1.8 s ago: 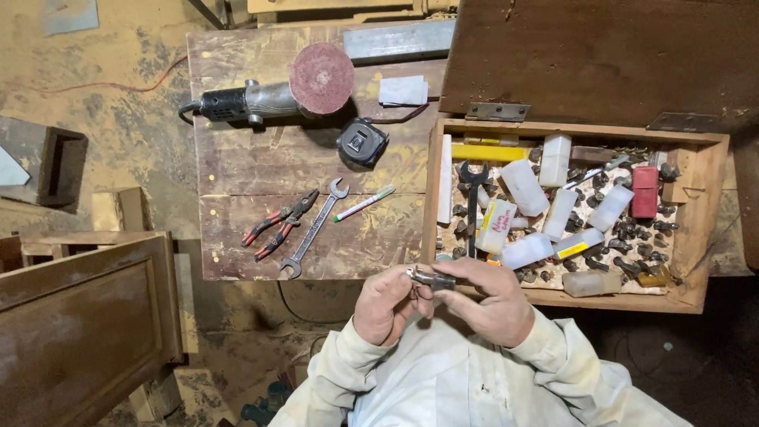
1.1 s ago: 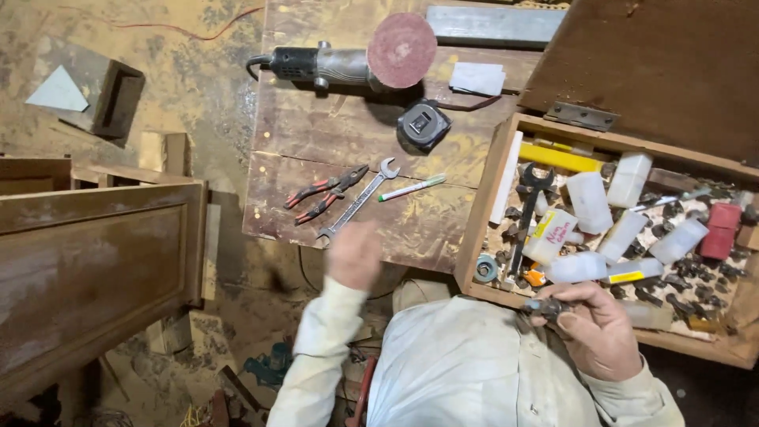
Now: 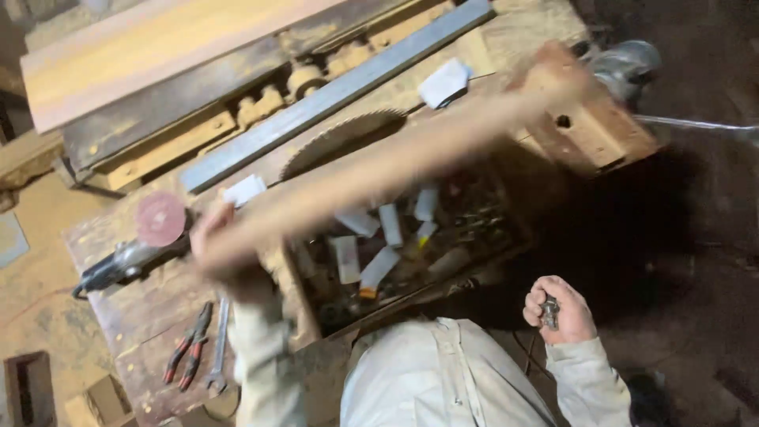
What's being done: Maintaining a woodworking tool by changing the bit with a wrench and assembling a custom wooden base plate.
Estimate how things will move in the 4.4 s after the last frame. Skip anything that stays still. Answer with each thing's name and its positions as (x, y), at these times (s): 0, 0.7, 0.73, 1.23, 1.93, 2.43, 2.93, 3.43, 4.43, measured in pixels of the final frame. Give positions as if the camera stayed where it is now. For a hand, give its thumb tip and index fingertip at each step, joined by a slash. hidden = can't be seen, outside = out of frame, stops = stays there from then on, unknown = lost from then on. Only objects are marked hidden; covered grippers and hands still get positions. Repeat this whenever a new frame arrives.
metal router bit with collet: (550, 312) (588, 247) (585, 247) (583, 261) (587, 240) (657, 211) (622, 180) hidden hidden
wooden toolbox lid: (391, 172) (402, 210) stops
double open-ended wrench: (221, 340) (221, 340) (220, 328) (221, 315) (366, 230) (367, 239) stops
long combination wrench with ring end: (700, 123) (700, 123) (700, 123) (700, 123) (700, 123) (700, 123) (700, 123) (699, 109) (704, 91)
left hand: (221, 224)/(228, 205) (243, 377)/(237, 372) (239, 375)/(233, 370) (241, 347)/(219, 338) (369, 263)/(362, 235) (613, 218)/(618, 217) (621, 180)/(614, 176) (550, 134)/(551, 131) (552, 135)/(557, 134)
right hand: (543, 279)/(541, 289) (600, 247)/(590, 235) (599, 247)/(590, 236) (598, 266)/(585, 252) (600, 248)/(592, 230) (706, 199)/(704, 188) outside outside outside

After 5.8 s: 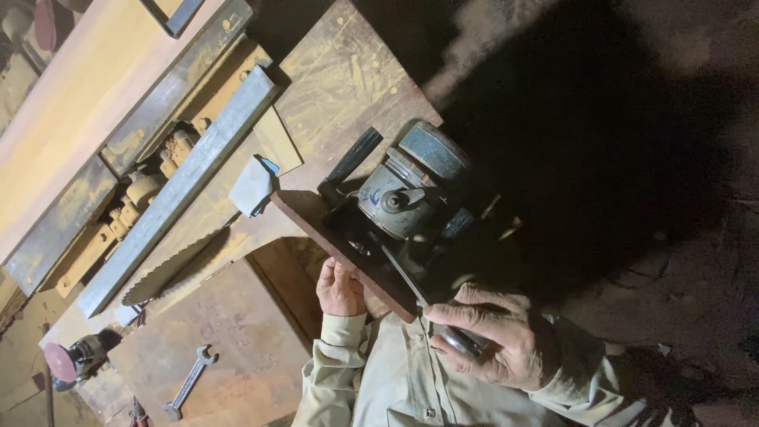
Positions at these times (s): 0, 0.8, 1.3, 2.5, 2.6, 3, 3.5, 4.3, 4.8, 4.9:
metal router bit with collet: hidden (358, 247) (356, 247) (342, 259) stops
long combination wrench with ring end: (415, 291) (418, 289) (417, 293) (440, 285) (443, 278) (445, 275) (438, 280) stops
right hand: (432, 338)/(425, 308) (434, 338)/(429, 311) (435, 341)/(428, 310) (452, 323)/(451, 301) (459, 316)/(460, 297) (461, 311)/(461, 291) (456, 319)/(452, 298) stops

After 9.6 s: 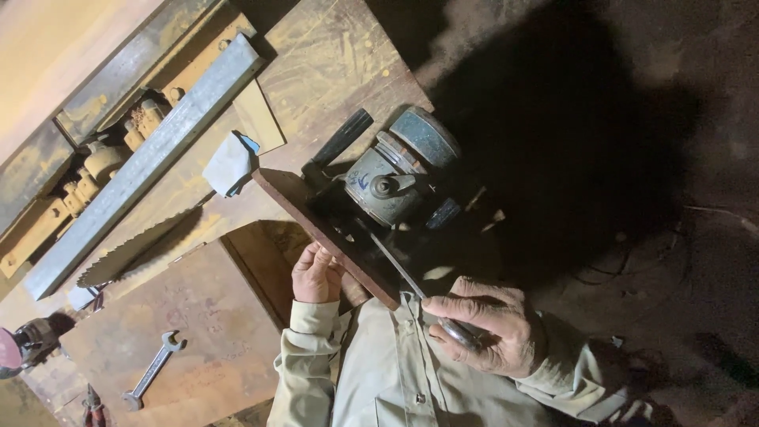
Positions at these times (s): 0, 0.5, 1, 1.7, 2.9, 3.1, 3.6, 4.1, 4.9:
left hand: (326, 249)/(328, 243) (326, 250)/(328, 245) (329, 245)/(330, 246) (335, 240)/(332, 239) (324, 242)/(325, 236) (332, 238)/(329, 232) (324, 242)/(316, 236) (318, 248)/(312, 247) (319, 243)/(314, 241)
right hand: (430, 325)/(425, 316) (429, 328)/(424, 303) (471, 396)/(421, 313) (380, 195)/(334, 183) (365, 220)/(331, 180) (368, 216)/(335, 176) (363, 218)/(333, 178) (358, 221)/(331, 181) (349, 224)/(327, 185)

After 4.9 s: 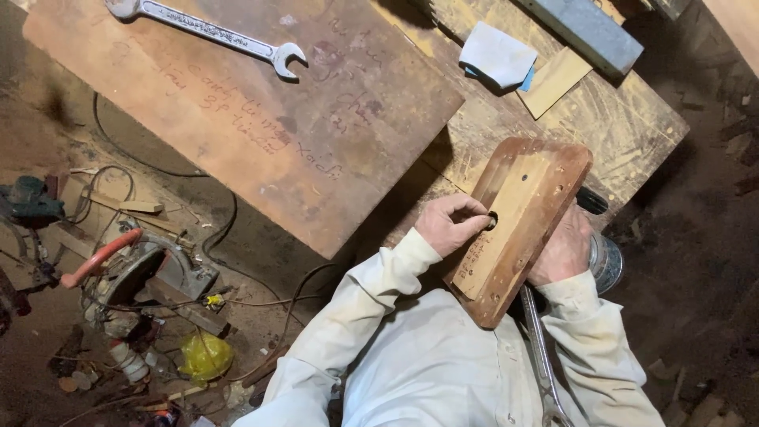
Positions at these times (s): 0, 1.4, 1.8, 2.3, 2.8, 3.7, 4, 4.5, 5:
metal router bit with collet: (490, 222) (490, 219) (490, 220) (490, 218) (492, 219) (481, 217) (485, 215) (459, 188) (466, 188)
left hand: (490, 220)/(489, 213) (482, 222)/(487, 216) (484, 219)/(486, 212) (490, 223)/(487, 210) (490, 219)/(491, 211) (472, 206)/(472, 208) (479, 212)/(482, 198) (451, 197)/(454, 186) (456, 206)/(459, 178)
right hand: (509, 237)/(537, 200) (511, 228)/(539, 199) (511, 226)/(540, 199) (513, 223)/(541, 200) (515, 220)/(542, 200) (510, 223)/(539, 198) (507, 219)/(537, 193) (618, 245)/(625, 232) (561, 298)/(597, 241)

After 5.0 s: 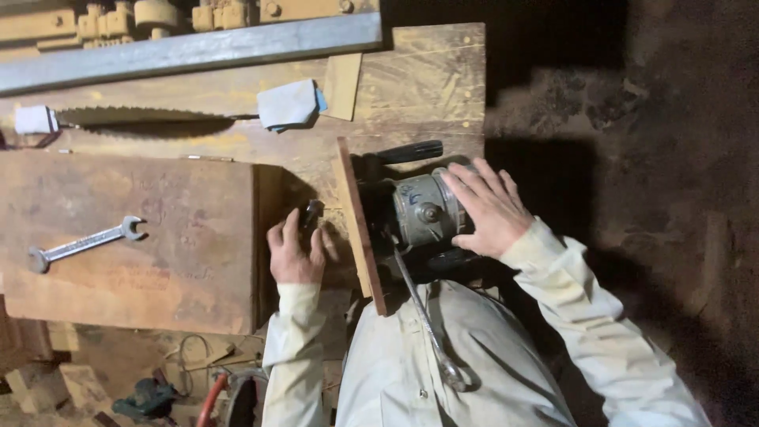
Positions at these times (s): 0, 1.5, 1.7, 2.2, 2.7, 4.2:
long combination wrench with ring end: (422, 311) (192, 222) (191, 227) (194, 248) stops
router with wooden base plate: (406, 217) (406, 217) (406, 217) (406, 217) (416, 214) (481, 232)
left hand: (317, 231)/(296, 212) (207, 235)/(192, 218) (197, 236)/(181, 221) (339, 281)/(337, 270) (355, 258)/(350, 239) (303, 230)/(332, 205)
right hand: (455, 242)/(444, 177) (462, 229)/(461, 228) (457, 243)/(458, 248) (410, 146)/(412, 124) (421, 157)/(420, 159) (624, 87)/(529, 80)

